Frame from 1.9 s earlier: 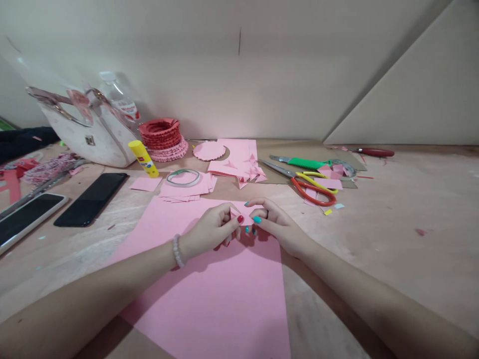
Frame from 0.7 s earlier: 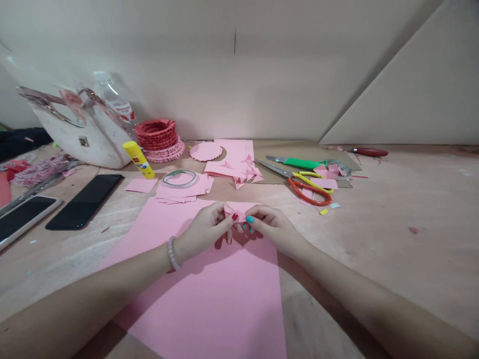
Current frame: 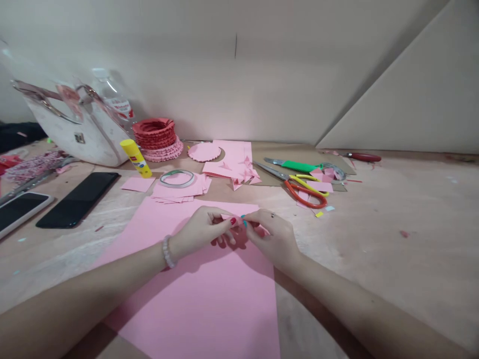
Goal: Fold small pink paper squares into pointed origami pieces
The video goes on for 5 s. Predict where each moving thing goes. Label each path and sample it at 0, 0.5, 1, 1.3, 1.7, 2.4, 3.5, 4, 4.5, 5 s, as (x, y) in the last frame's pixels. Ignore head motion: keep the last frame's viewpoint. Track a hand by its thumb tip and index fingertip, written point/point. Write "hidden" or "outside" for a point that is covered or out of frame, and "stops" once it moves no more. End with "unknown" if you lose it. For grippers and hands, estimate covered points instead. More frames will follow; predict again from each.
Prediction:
small pink origami paper: (239, 219) (236, 221) (232, 221) (232, 222) (232, 222) (232, 223) (237, 221) (238, 222) (237, 225) (249, 194)
left hand: (239, 218)/(241, 232) (236, 222)/(236, 234) (231, 224)/(231, 234) (235, 222)/(234, 235) (236, 226)/(234, 238) (234, 230)/(236, 240) (238, 228)/(236, 243) (242, 228)/(236, 243) (235, 227)/(230, 243) (234, 228)/(226, 239)

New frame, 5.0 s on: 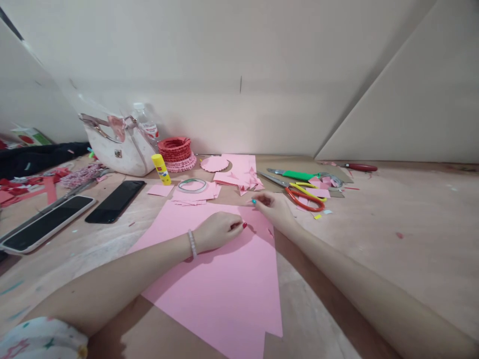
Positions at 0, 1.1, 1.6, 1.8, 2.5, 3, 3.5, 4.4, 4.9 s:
small pink origami paper: hidden hidden hidden (212, 193) (234, 221) (235, 222) (241, 224) (241, 224) (244, 221)
left hand: (243, 224)/(236, 234) (167, 264)/(177, 250) unknown
right hand: (256, 200)/(252, 196) (262, 209)/(251, 198) (261, 208)/(250, 203) (260, 208)/(250, 203) (253, 215)/(241, 206) (244, 216)/(241, 216) (243, 215)/(242, 212) (245, 211)/(245, 213) (246, 208)/(249, 215)

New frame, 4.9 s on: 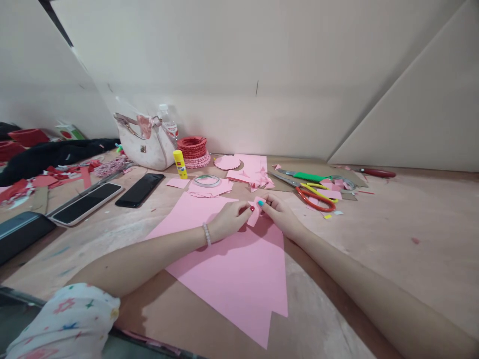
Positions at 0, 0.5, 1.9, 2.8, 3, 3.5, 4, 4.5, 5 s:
right hand: (259, 201)/(261, 208) (254, 208)/(258, 213) (256, 206)/(254, 209) (258, 204)/(256, 210) (258, 202)/(255, 209) (258, 204)/(254, 209) (258, 213)/(254, 216) (271, 218)/(270, 221) (269, 213)/(262, 217)

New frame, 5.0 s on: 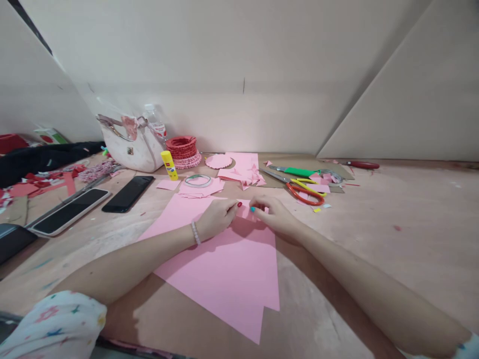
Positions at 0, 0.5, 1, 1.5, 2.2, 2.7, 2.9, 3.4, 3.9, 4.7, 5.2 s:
left hand: (240, 205)/(236, 218) (242, 210)/(241, 221) (240, 209)/(242, 215) (244, 203)/(240, 216) (241, 217)/(250, 219) (247, 210)/(251, 219) (245, 209)/(252, 215) (245, 208)/(249, 218) (245, 209)/(247, 222) (249, 214)/(249, 222) (241, 214)/(247, 215)
right hand: (259, 210)/(252, 214) (256, 215)/(246, 217) (258, 213)/(262, 218) (254, 207)/(249, 206) (247, 210)/(246, 205) (246, 210)/(246, 207) (246, 208)/(249, 207) (247, 205)/(251, 208) (249, 202)/(252, 208) (248, 206)/(246, 204) (251, 213)/(243, 208)

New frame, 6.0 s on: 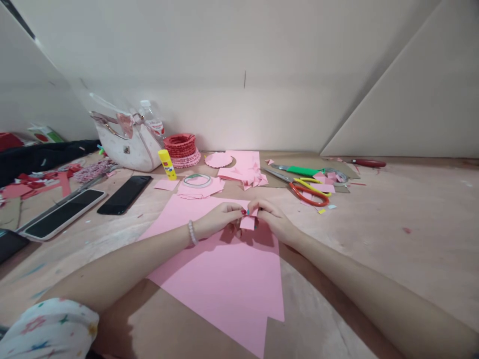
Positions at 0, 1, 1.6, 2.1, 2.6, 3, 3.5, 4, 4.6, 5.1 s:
small pink origami paper: (249, 218) (249, 223) (250, 226) (250, 214) (247, 204) (245, 204) (246, 205) (247, 206) (250, 211) (250, 211)
right hand: (254, 212)/(251, 215) (248, 213)/(247, 213) (248, 214)/(246, 211) (258, 205)/(248, 196) (251, 209)/(249, 209) (249, 207)/(251, 208) (248, 209)/(250, 204) (248, 209)/(248, 201) (249, 218)/(245, 204) (252, 223)/(244, 205)

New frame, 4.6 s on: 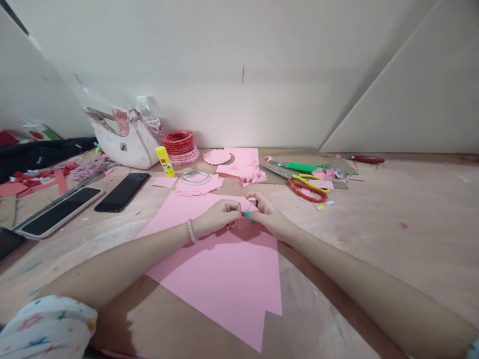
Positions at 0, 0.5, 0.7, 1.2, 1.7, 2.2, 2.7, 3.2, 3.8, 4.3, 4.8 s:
left hand: (244, 216)/(239, 221) (242, 217)/(240, 221) (242, 218)/(242, 222) (237, 212)/(233, 216) (236, 211)/(233, 214) (245, 205)/(242, 216) (244, 206)/(240, 218) (245, 210)/(240, 223) (242, 205)/(235, 218) (241, 204)/(230, 216) (239, 201)/(233, 215)
right hand: (247, 215)/(243, 201) (250, 220)/(243, 202) (248, 220)/(242, 203) (255, 211)/(248, 197) (247, 210)/(242, 194) (247, 204)/(251, 218) (245, 209)/(246, 226) (245, 208)/(249, 224) (248, 205)/(248, 221) (247, 209)/(246, 220) (250, 201)/(248, 215)

